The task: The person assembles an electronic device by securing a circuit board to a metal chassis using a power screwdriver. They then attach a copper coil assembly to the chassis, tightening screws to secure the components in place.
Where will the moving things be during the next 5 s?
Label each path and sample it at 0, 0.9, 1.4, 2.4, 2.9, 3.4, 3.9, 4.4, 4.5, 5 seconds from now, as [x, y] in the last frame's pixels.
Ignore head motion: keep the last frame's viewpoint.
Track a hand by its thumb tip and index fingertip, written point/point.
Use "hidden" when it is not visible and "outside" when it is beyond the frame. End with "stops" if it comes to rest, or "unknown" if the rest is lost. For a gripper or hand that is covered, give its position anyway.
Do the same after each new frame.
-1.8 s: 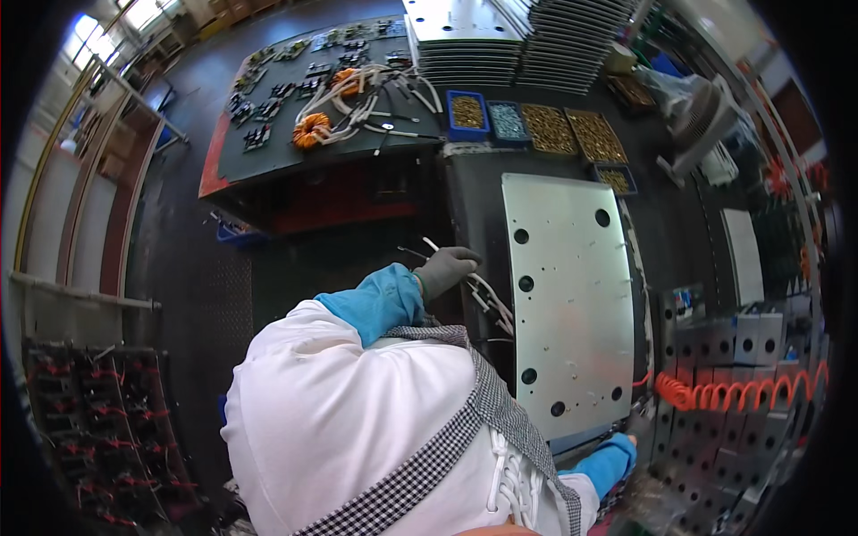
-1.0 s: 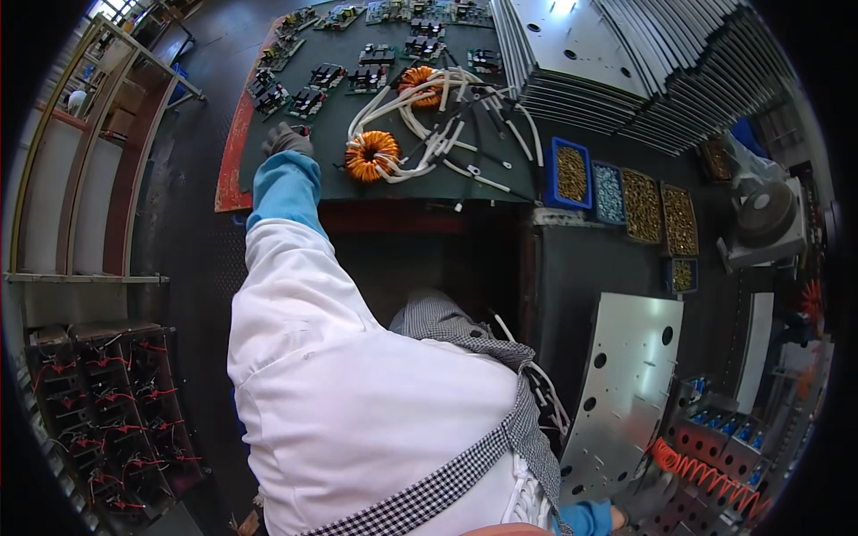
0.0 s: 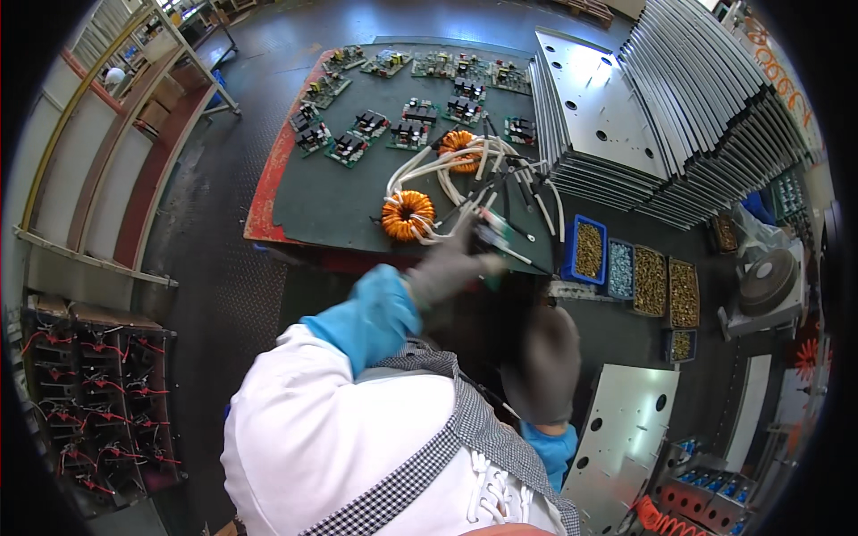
small green circuit board with black relays: [487, 244] [493, 218] [618, 355] [651, 452] stops
large green circuit board with yellow transformer: [324, 88] [332, 99] [326, 65] [663, 453] [621, 494] stops
left hand: [497, 261]/[492, 221] [323, 102]/[315, 97] [357, 68]/[353, 64] [668, 429]/[665, 417] [626, 495]/[633, 477] [621, 493]/[631, 475] [644, 421]/[656, 402] [580, 252]/[588, 240] [582, 252]/[595, 244] [571, 222]/[573, 218]
right hand: [535, 341]/[555, 313] [501, 253]/[513, 239] [610, 379]/[618, 373] [635, 458]/[636, 458] outside outside outside outside outside outside

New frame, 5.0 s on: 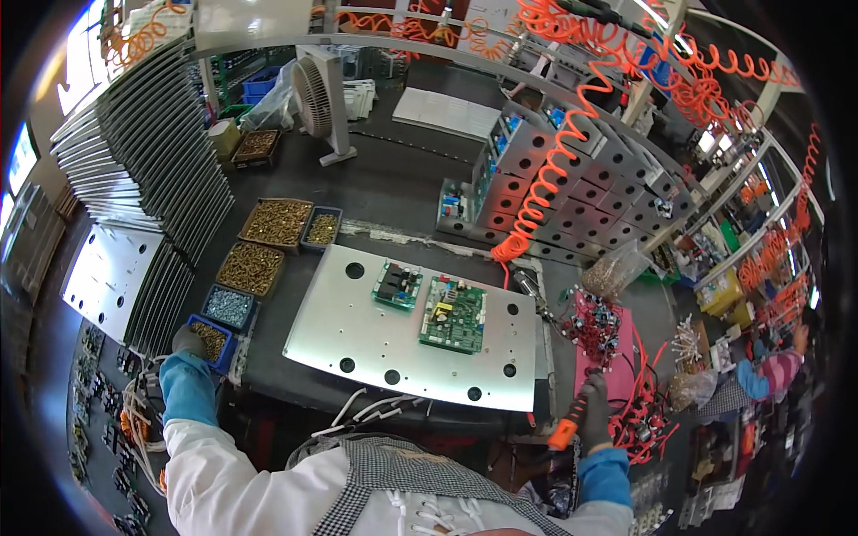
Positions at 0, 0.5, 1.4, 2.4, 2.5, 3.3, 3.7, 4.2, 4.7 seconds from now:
orange and black power screwdriver: [574, 415] [650, 391] [515, 352] [500, 277] [500, 272] [497, 238] [487, 224] [474, 214] [474, 210]
handful of small brass screws: hidden [194, 341] [377, 335] hidden hidden hidden hidden hidden hidden
left hand: [195, 339]/[194, 334] [181, 334]/[184, 330] [368, 316]/[387, 339] [367, 283]/[369, 282] [372, 278]/[367, 272] [380, 307]/[396, 269] [383, 301]/[395, 264] stops
right hand: [582, 398]/[592, 383] [672, 394]/[668, 345] [485, 361]/[520, 318] [479, 272]/[482, 266] [477, 265]/[481, 260] [474, 235]/[481, 228] [461, 225]/[473, 218] [444, 221]/[453, 217] [444, 218]/[449, 213]

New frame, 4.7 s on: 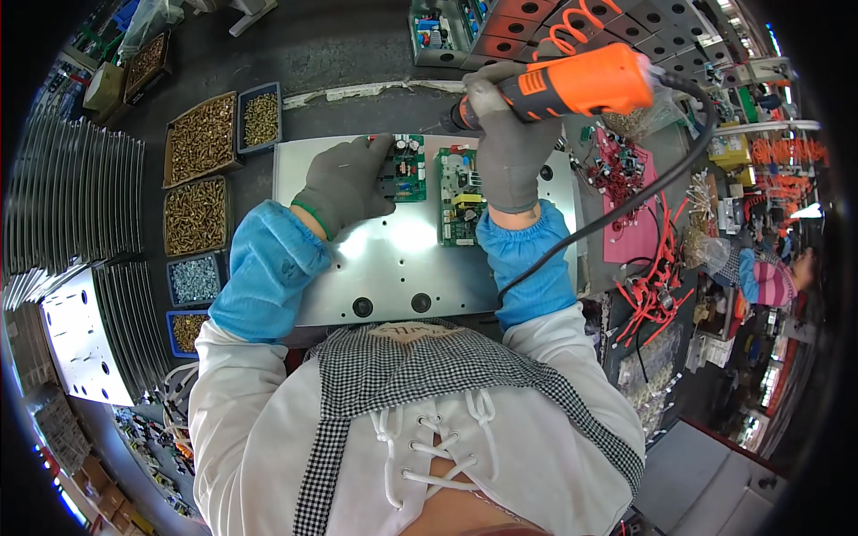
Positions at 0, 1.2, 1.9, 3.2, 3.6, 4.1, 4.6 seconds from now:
small green circuit board with black relays: [405, 167] [403, 173] [403, 166] [388, 180] stops
orange and black power screwdriver: [550, 91] [582, 133] [580, 121] [555, 87] [553, 169] [609, 248] [587, 235]
left hand: [386, 205]/[386, 138] [414, 169]/[404, 157] [408, 181]/[388, 123] [313, 164]/[333, 158] [335, 191]/[355, 202] [354, 211]/[366, 230] [391, 243]/[406, 236]
right hand: [476, 90]/[485, 79] [534, 121]/[550, 93] [527, 101]/[529, 91] [463, 126]/[487, 99] [448, 213]/[481, 177] [515, 255]/[517, 224] [571, 221]/[576, 185]

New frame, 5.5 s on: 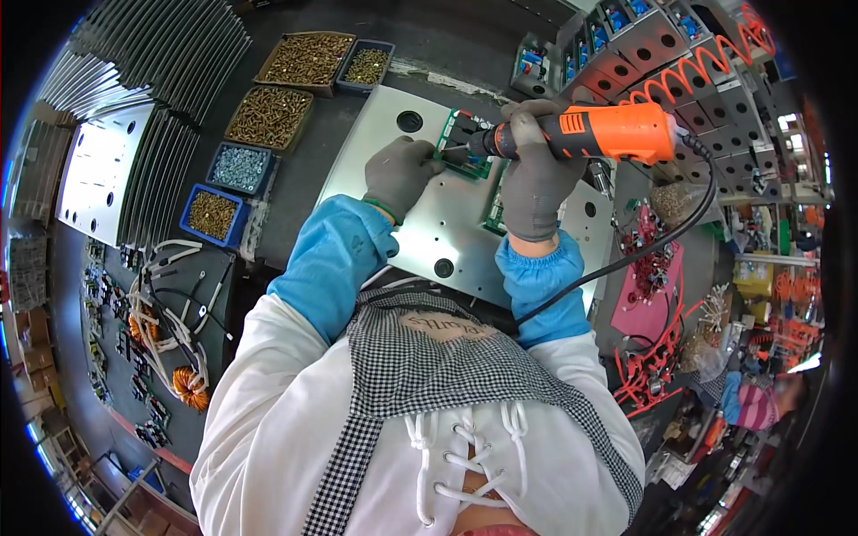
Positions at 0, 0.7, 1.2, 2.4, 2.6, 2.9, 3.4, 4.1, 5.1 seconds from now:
orange and black power screwdriver: [574, 134] [525, 68] [580, 108] [612, 156] [603, 159] [574, 116] [605, 147] [605, 161] [578, 88]
handful of small brass screws: hidden hidden [408, 178] [431, 199] [433, 205] [436, 200] [437, 202] [437, 191] [431, 198]
left hand: [438, 166]/[431, 157] [406, 147]/[408, 134] [403, 155]/[420, 163] [435, 179]/[447, 181] [430, 180]/[447, 183] [435, 179]/[451, 180] [436, 171]/[451, 183] [429, 161]/[449, 172] [422, 171]/[445, 177]
right hand: [517, 119]/[528, 113] [460, 87]/[465, 78] [524, 109]/[540, 72] [564, 136]/[582, 122] [558, 141]/[574, 127] [516, 119]/[527, 109] [558, 138]/[576, 109] [576, 146]/[607, 115] [533, 72]/[540, 68]

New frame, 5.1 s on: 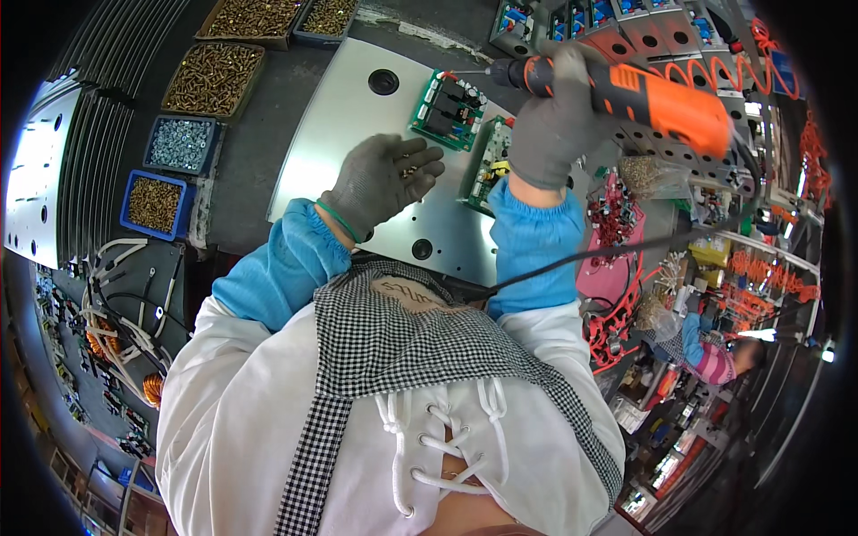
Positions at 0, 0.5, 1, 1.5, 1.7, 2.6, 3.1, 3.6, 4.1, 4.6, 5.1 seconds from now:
large green circuit board with yellow transformer: [496, 166] [496, 166] [496, 166] [496, 166] [496, 166] [496, 166] [496, 166] [496, 166] [520, 181] [508, 174] [504, 175]
orange and black power screwdriver: [614, 91] [568, 27] outside [636, 204] [647, 255] [612, 251] [560, 263] [642, 365] [694, 295] [673, 204] [671, 204]
left hand: [399, 140]/[424, 146] [410, 145]/[431, 146] [419, 149]/[440, 150] [428, 140]/[440, 149] [438, 164]/[452, 166] [402, 214]/[416, 227] [364, 235]/[382, 253] [470, 251]/[481, 273] [487, 192]/[474, 176] [463, 204]/[459, 204] [455, 200]/[453, 202]
right hand: [568, 61]/[572, 55] [503, 13]/[521, 7] [478, 8]/outside [612, 192]/[605, 151] [624, 243]/[621, 201] [594, 254]/[586, 210] [545, 272]/[578, 205] [625, 373]/[639, 332] [686, 276]/[696, 256] [657, 180]/[673, 170] [656, 180]/[666, 173]

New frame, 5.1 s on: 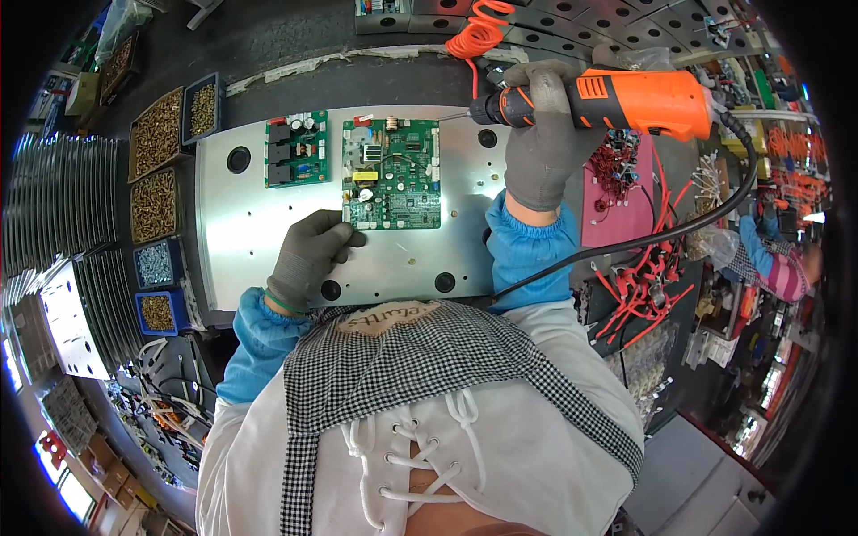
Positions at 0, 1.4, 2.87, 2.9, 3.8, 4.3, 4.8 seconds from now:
orange and black power screwdriver: [593, 102] [518, 33] [578, 350] [576, 356] [544, 317] [468, 248] [396, 180]
left hand: [344, 228]/[355, 225] [350, 233]/[364, 231] [375, 276]/[380, 258] [378, 280]/[383, 259] [371, 275]/[372, 249] [325, 250]/[347, 233] [324, 243]/[344, 230]
right hand: [538, 80]/[563, 60] [446, 56]/[460, 45] [528, 326]/[539, 288] [530, 334]/[549, 291] [512, 305]/[521, 260] [392, 237]/[404, 217] [310, 225]/[319, 164]

